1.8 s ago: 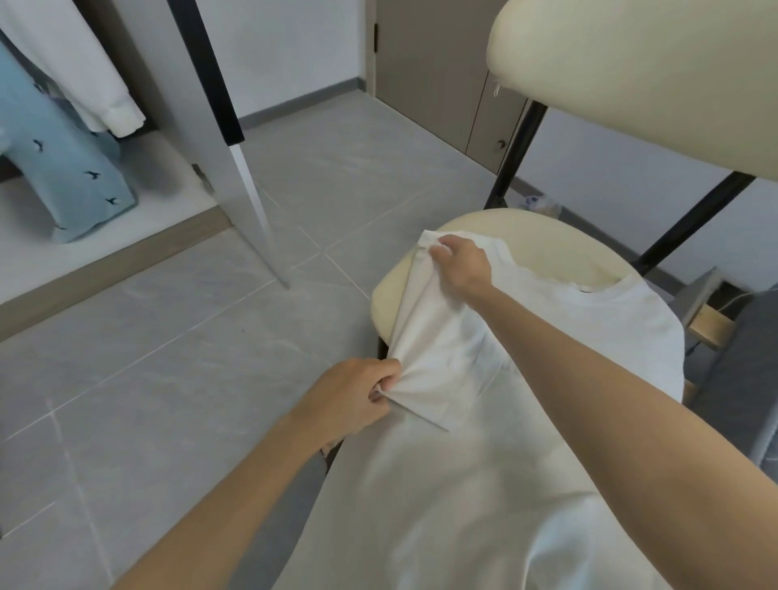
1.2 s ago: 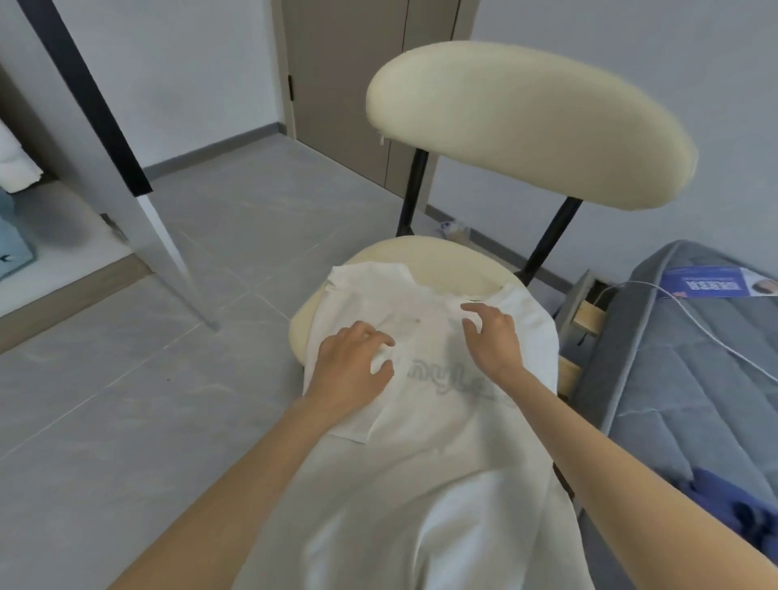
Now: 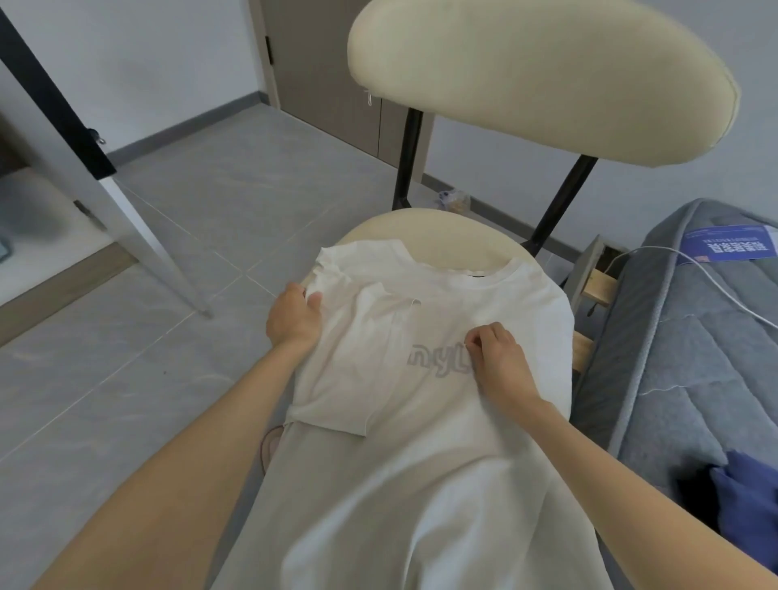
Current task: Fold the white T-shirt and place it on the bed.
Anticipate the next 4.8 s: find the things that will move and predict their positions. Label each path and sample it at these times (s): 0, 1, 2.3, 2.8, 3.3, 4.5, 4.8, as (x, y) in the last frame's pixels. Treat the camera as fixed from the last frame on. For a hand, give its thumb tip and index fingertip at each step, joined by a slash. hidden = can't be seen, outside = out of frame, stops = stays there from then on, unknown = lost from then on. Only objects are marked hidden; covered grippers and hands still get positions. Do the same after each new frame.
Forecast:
white T-shirt: (425, 432) (402, 417) (409, 418) (442, 420) (425, 439) (420, 425) (421, 445)
left hand: (313, 291)/(299, 297) (470, 341)/(463, 308) (475, 345)/(467, 311) (452, 335)/(452, 324) (447, 357)/(417, 347) (465, 322)/(459, 296) (471, 385)/(442, 348)
right hand: (477, 344)/(473, 348) (577, 338)/(570, 322) (612, 375)/(627, 359) (539, 294)/(528, 314) (538, 375)/(524, 364) (532, 302)/(532, 280) (544, 372)/(542, 352)

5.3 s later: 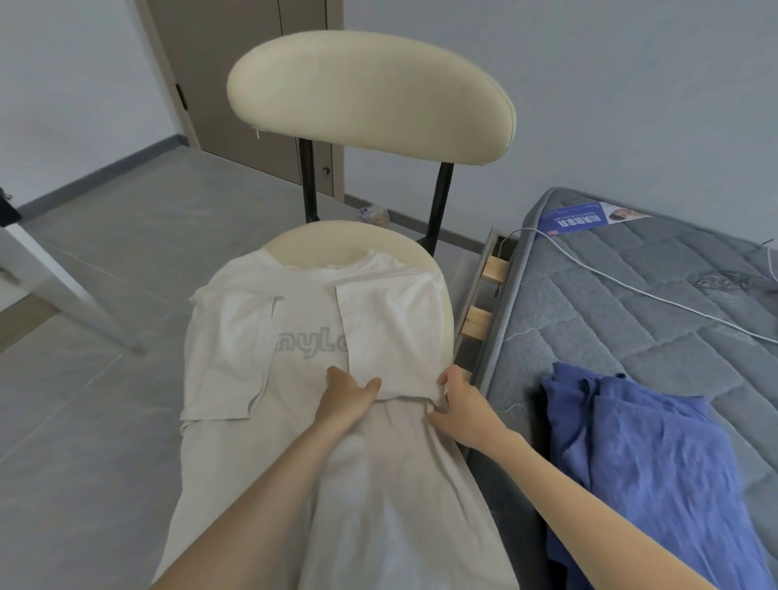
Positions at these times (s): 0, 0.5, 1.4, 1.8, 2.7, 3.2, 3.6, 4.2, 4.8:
white T-shirt: (334, 426) (332, 432) (325, 406) (328, 410) (329, 403) (328, 394) (327, 394) (324, 367) (329, 274)
left hand: (376, 377)/(345, 380) (359, 378)/(338, 369) (259, 303)/(256, 315) (272, 291)/(262, 309) (281, 294)/(280, 315) (270, 306)/(245, 258) (275, 307)/(243, 247) (267, 271)/(250, 262) (245, 145)/(253, 139)
right hand: (429, 411)/(439, 388) (445, 410)/(438, 403) (368, 318)/(362, 306) (367, 323)/(360, 306) (370, 327)/(360, 309) (378, 291)/(391, 261) (373, 291)/(396, 260) (384, 255)/(389, 246) (425, 159)/(416, 154)

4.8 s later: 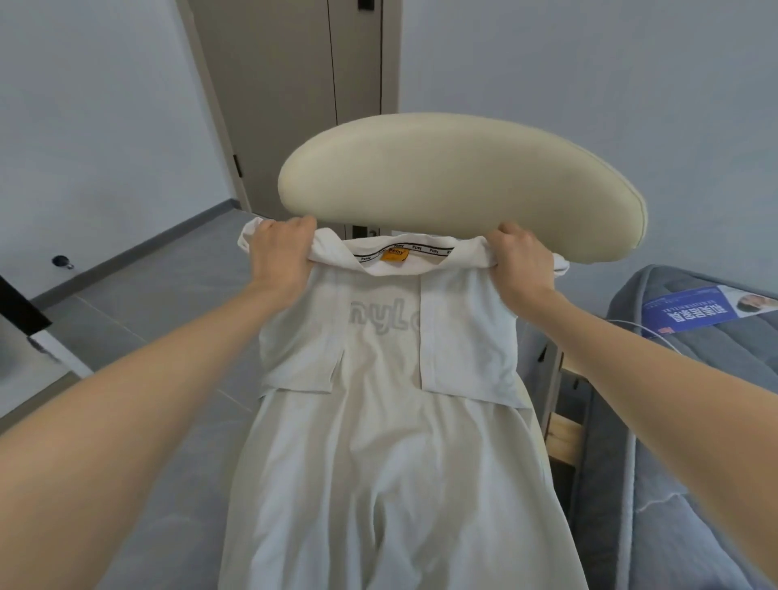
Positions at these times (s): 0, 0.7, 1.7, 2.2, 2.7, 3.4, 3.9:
white T-shirt: (389, 408) outside outside (395, 555) (386, 547) (387, 545) (401, 561)
left hand: (294, 248)/(304, 243) (279, 472)/(304, 425) outside (422, 448)/(418, 403) (419, 436)/(408, 396) (413, 436)/(405, 401) (251, 419)/(219, 404)
right hand: (513, 259)/(500, 251) (525, 485)/(507, 473) outside (517, 411)/(521, 394) (548, 386)/(549, 399) (551, 406)/(550, 411) (369, 440)/(364, 406)

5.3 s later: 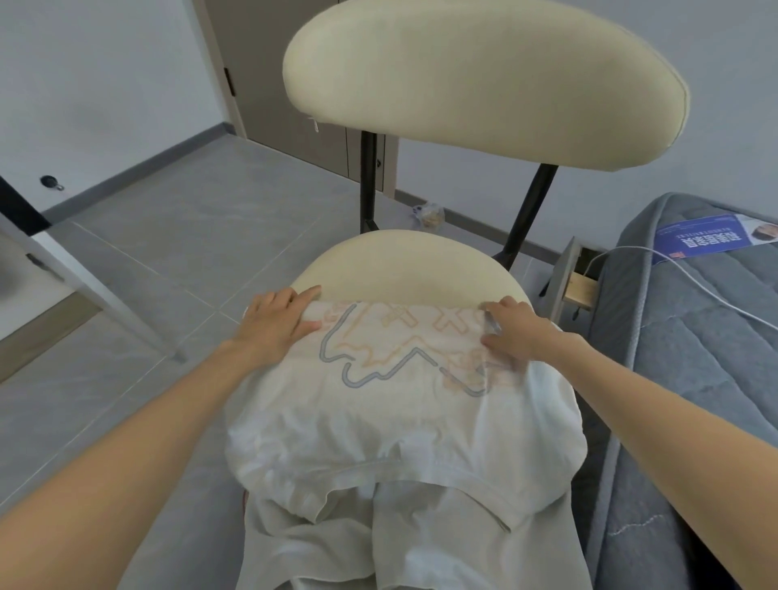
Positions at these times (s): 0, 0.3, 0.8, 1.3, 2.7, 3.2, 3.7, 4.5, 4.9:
white T-shirt: (407, 438) (406, 422) (401, 299) (415, 301) (408, 329) (418, 374) (418, 374) (422, 373) (416, 375)
left hand: (317, 317)/(314, 287) (316, 299)/(303, 294) (273, 151)/(288, 120) (287, 271)/(306, 253) (380, 359)/(380, 337) (353, 369)/(360, 354) (283, 335)/(277, 349) (261, 331)/(252, 357) (234, 317)/(247, 336)
right hand: (481, 334)/(483, 304) (493, 309)/(495, 306) (552, 165)/(538, 143) (531, 320)/(517, 288) (469, 362)/(446, 352) (461, 453)/(452, 400) (369, 375)/(362, 337) (358, 393)/(355, 364) (334, 428)/(318, 422)

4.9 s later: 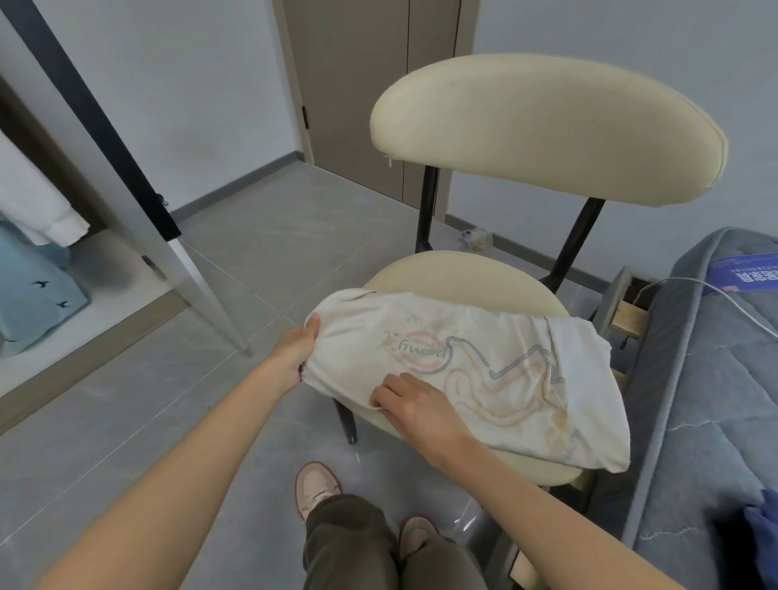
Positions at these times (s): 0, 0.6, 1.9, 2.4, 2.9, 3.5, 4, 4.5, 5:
white T-shirt: (464, 375) (466, 382) (438, 376) (434, 380) (433, 378) (426, 381) (435, 374) (457, 374) (460, 378)
left hand: (316, 313)/(322, 331) (359, 289)/(353, 284) (483, 347)/(482, 318) (482, 349)/(483, 320) (483, 349)/(482, 321) (483, 349)/(483, 319) (484, 349)/(483, 319) (397, 368)/(374, 332) (367, 404)/(361, 421)
right hand: (393, 411)/(381, 403) (441, 351)/(433, 324) (576, 325)/(580, 334) (615, 339)/(618, 354) (630, 379)/(627, 391) (598, 324)/(596, 336) (580, 328)/(576, 314) (532, 388)/(535, 355) (467, 341)/(464, 321)

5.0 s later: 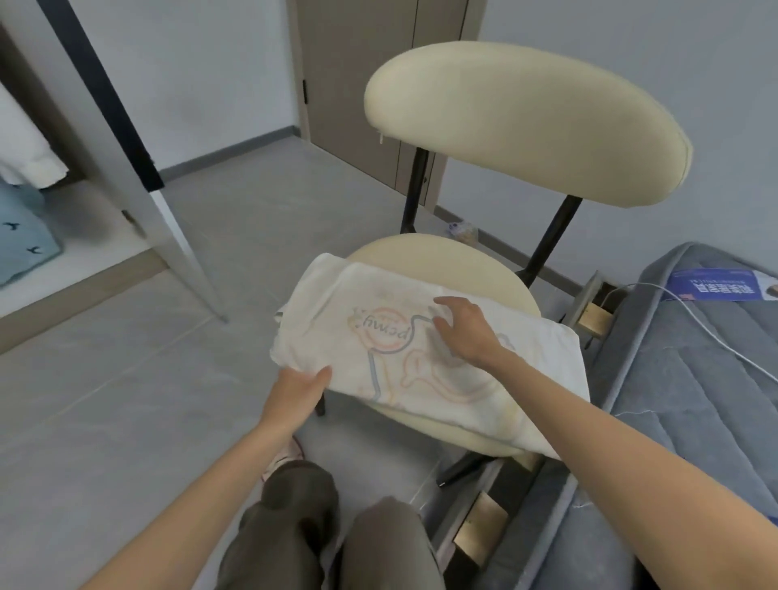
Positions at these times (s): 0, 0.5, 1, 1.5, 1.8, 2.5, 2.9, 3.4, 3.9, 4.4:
white T-shirt: (425, 350) (420, 357) (435, 343) (427, 279) (450, 291) (462, 298) (488, 125) (446, 353) (451, 374) (436, 363)
left hand: (333, 366)/(326, 381) (358, 363)/(346, 361) (365, 308)/(369, 313) (357, 190)/(339, 209) (378, 188)/(386, 172) (388, 203)/(363, 202) (413, 87)/(413, 71) (383, 406)/(381, 383) (406, 336)/(382, 332) (371, 299)/(372, 318)
right hand: (436, 316)/(436, 299) (384, 285)/(409, 281) (404, 241)/(413, 259) (487, 163)/(477, 176) (537, 157)/(537, 192) (545, 206)/(564, 169) (571, 125)/(611, 101) (506, 427)/(509, 398) (525, 382)/(530, 366) (511, 338)/(514, 341)

